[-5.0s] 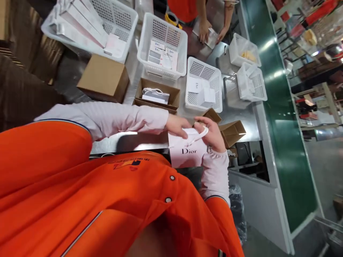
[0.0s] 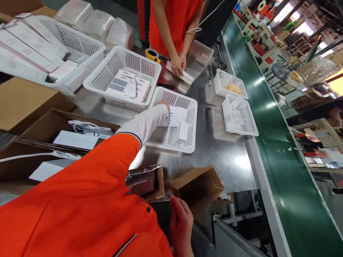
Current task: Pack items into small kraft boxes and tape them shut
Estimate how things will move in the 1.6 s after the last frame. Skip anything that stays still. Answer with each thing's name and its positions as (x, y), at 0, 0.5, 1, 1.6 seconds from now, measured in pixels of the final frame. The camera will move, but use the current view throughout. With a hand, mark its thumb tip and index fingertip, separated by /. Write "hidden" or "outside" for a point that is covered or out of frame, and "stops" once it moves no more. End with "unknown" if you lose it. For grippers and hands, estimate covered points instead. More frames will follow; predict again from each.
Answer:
flat white Dior paper bag: (173, 116) (172, 116) (173, 116) (186, 154)
right hand: (177, 205)/(168, 196) (174, 200)/(165, 192) (174, 199)/(165, 192) (203, 171)/(204, 155)

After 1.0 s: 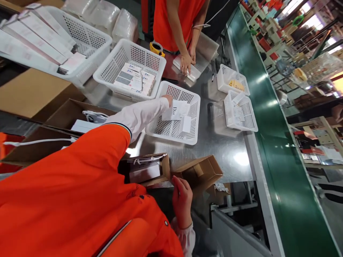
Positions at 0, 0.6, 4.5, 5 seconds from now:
flat white Dior paper bag: (176, 110) (190, 145) (191, 171) (194, 174)
left hand: (173, 105)/(171, 103) (187, 128)/(187, 121) unknown
right hand: (178, 183)/(170, 177) (206, 158)/(206, 146) (199, 165)/(195, 164) (197, 166)/(198, 164)

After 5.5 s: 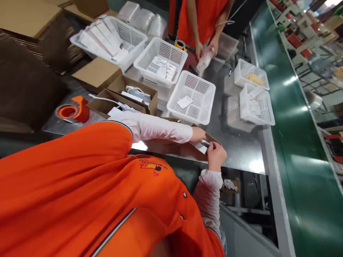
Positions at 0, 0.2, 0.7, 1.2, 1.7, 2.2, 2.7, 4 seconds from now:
small kraft box: (165, 145) (165, 139) (163, 134) stops
flat white Dior paper bag: (204, 143) (198, 139) stops
small white product box: hidden hidden (165, 135) (169, 133) (168, 133) (162, 120) (165, 133) (168, 142)
left hand: (199, 139)/(204, 141) (180, 123)/(184, 125) (155, 128)/(159, 126) (159, 138)/(161, 136) (159, 137)/(160, 136) (155, 128)/(159, 117) (165, 139)/(176, 109) (154, 135)/(168, 118)
right hand: (212, 143)/(211, 143) (208, 144)/(208, 143) (187, 139)/(187, 139) (171, 140)/(170, 138) (171, 140)/(170, 140) (171, 135)/(183, 123) (166, 134)/(176, 116) (179, 142)/(170, 136)

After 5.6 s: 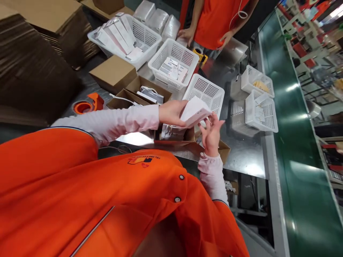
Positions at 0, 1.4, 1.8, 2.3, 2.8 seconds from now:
small kraft box: (128, 102) (128, 102) (121, 111) (43, 100) (61, 109)
small white product box: (195, 112) hidden (175, 138) stops
left hand: (184, 128)/(190, 111) (174, 127)/(175, 125) (125, 100)/(122, 101) (87, 128)/(94, 131) (108, 130)/(116, 132)
right hand: (216, 119)/(213, 112) (170, 141)/(176, 136) (135, 134)/(136, 124) (119, 134)/(120, 134) (130, 126)/(138, 130)

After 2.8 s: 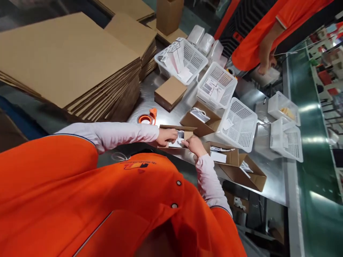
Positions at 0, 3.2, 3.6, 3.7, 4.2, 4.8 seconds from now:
orange tape dispenser: (147, 118) (156, 125) (156, 124) (142, 138) (118, 170) (134, 152)
small kraft box: (177, 138) (161, 133) (157, 132) (154, 131) (155, 131) (156, 127)
left hand: (166, 143)/(172, 145) (156, 131)/(155, 119) (154, 137)/(154, 123) (143, 151)/(144, 135) (111, 188)/(119, 168) (141, 165)/(143, 156)
right hand: (182, 141)/(187, 144) (146, 147)/(145, 147) (152, 109)/(157, 119) (154, 110)/(158, 120) (158, 111)/(161, 119) (159, 110)/(162, 117)

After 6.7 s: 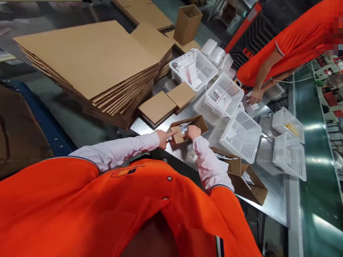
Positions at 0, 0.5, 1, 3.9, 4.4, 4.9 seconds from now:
orange tape dispenser: (157, 146) (159, 144) (158, 146) (164, 148) (172, 140) (166, 156)
small kraft box: (188, 131) (185, 132) (189, 134) (185, 130) (199, 108) (199, 108)
small kraft box: (226, 163) (226, 163) (226, 163) (226, 163) (217, 154) (202, 148)
left hand: (164, 147)/(174, 131) (168, 142)/(170, 123) (162, 148)/(173, 131) (172, 148)/(172, 146) (178, 138)/(179, 128) (167, 158)/(185, 145)
right hand: (185, 134)/(189, 128) (179, 138)/(195, 124) (169, 146)/(180, 127) unknown

